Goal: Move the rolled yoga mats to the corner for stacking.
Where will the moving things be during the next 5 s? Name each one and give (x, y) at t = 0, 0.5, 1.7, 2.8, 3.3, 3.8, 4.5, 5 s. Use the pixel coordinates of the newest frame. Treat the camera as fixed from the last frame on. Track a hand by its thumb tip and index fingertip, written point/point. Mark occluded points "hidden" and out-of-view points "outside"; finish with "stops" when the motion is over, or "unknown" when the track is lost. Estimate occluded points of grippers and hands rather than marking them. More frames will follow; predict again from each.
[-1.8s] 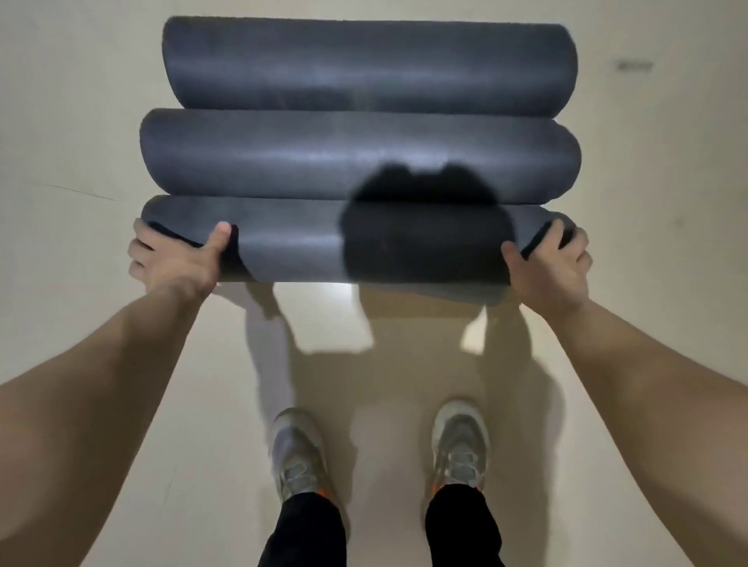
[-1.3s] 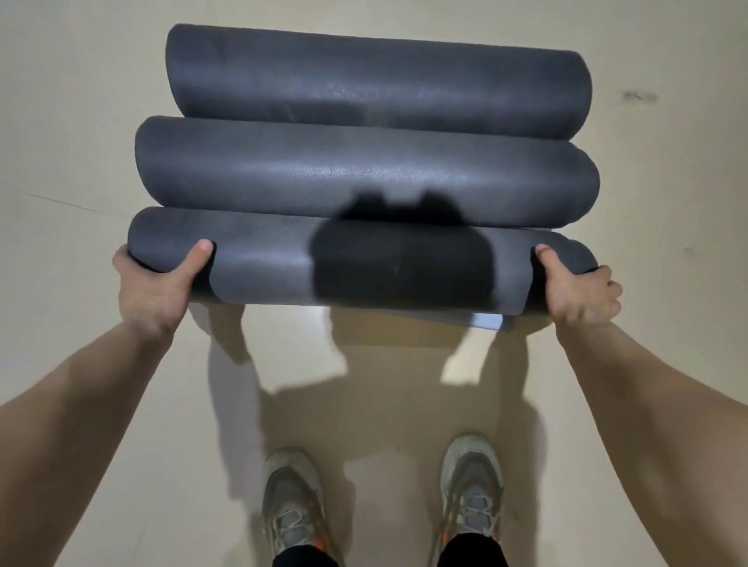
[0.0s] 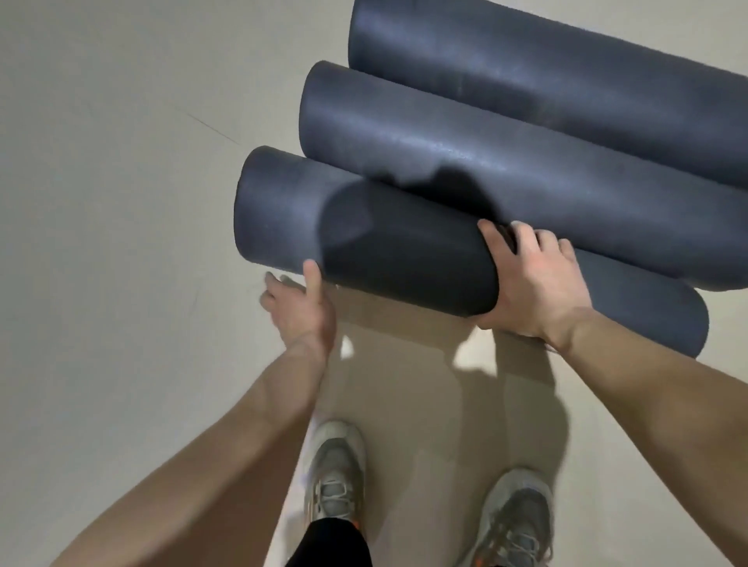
rolled dark gray yoga mat: (456, 257) (398, 293) hidden hidden hidden outside outside outside
left hand: (312, 255)/(273, 273) (381, 284)/(362, 296) unknown
right hand: (469, 322)/(487, 222) (404, 340)/(432, 237) unknown

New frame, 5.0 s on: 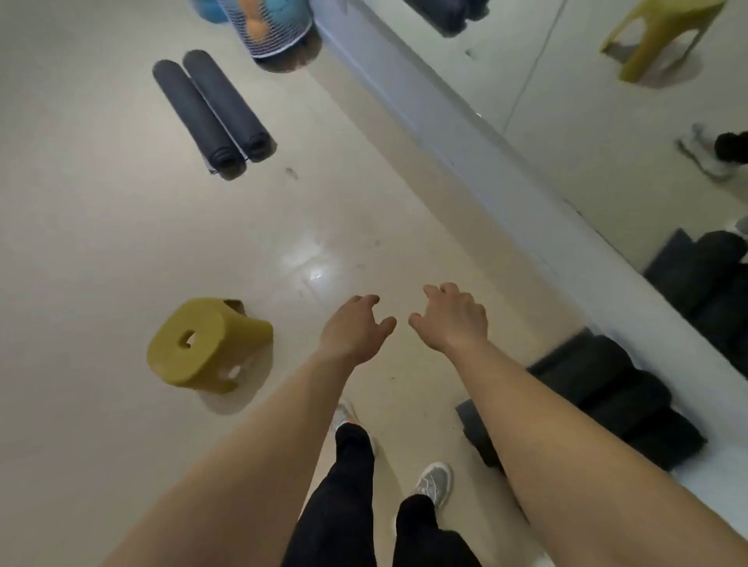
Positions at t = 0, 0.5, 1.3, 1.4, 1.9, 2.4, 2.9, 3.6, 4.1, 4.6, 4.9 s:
rolled dark gray yoga mat: (196, 119) (196, 119) (196, 119) (196, 119) (196, 119) (194, 116) (190, 113) (176, 103) (118, 69) outside outside
left hand: (392, 314)/(375, 291) (58, 206)/(53, 199) outside outside (83, 24)/(91, 25) (170, 71)/(160, 60) (170, 76)/(164, 63) (154, 82)/(162, 109) (114, 66)/(116, 69) outside outside
right hand: (416, 312)/(427, 289) (99, 163)/(116, 137) outside outside (120, 59)/(147, 66) (212, 140)/(221, 155) (203, 129)/(212, 157) (157, 109)/(189, 114) (95, 77)/(135, 84) outside outside

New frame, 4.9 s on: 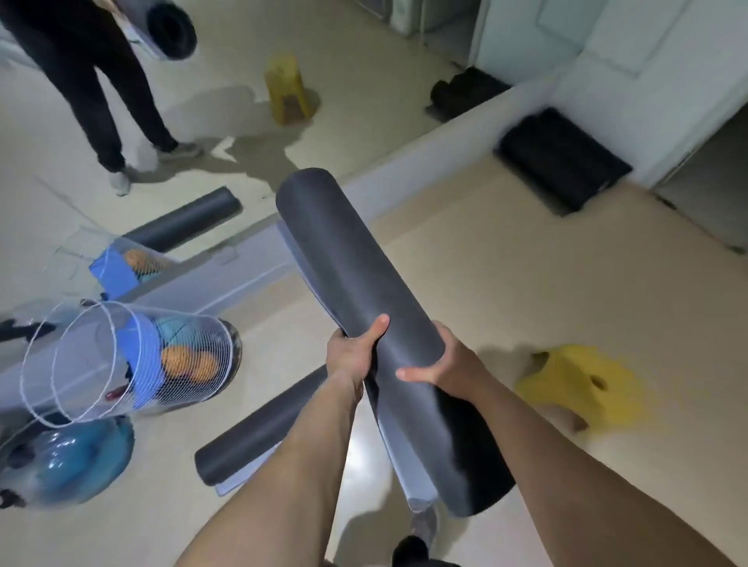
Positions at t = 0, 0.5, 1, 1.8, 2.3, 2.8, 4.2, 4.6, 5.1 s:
rolled dark gray yoga mat: (392, 337) (572, 175) (633, 127) (539, 186) (525, 182) stops
left hand: (393, 317)/(374, 327) (610, 126)/(574, 148) (663, 81)/(635, 101) (544, 170)/(534, 177) (535, 175)/(524, 183) (568, 141)/(549, 153) (438, 426)/(418, 460) (276, 480)/(260, 486) (257, 430)/(247, 430)
right hand: (396, 377)/(409, 330) (598, 165)/(613, 160) (664, 101)/(671, 105) (553, 179)/(552, 174) (545, 183)/(543, 174) (577, 122)/(564, 118) (393, 358)/(364, 363) (294, 400)/(280, 397) (295, 405)/(294, 392)

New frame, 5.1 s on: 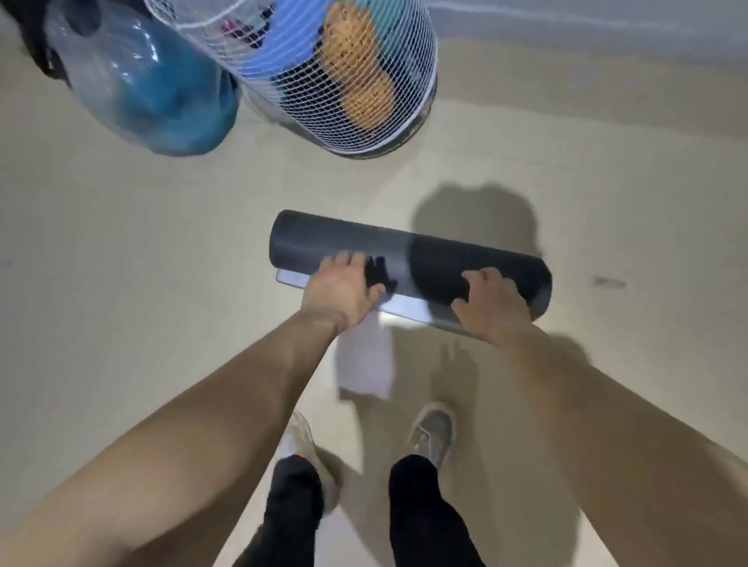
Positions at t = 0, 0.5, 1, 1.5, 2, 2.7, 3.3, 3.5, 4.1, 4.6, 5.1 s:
rolled dark gray yoga mat: (409, 265) (406, 281) (397, 290) (397, 287) (406, 287) (391, 306) outside hidden hidden outside outside
left hand: (378, 283)/(362, 266) (374, 298)/(356, 255) (339, 260)/(280, 233) (310, 256)/(271, 249) (311, 276)/(263, 258) (377, 306)/(361, 310) unknown
right hand: (458, 298)/(467, 273) (422, 295)/(451, 268) (467, 292)/(532, 290) (496, 286)/(529, 312) (391, 303)/(402, 251) (381, 319)/(402, 286) unknown

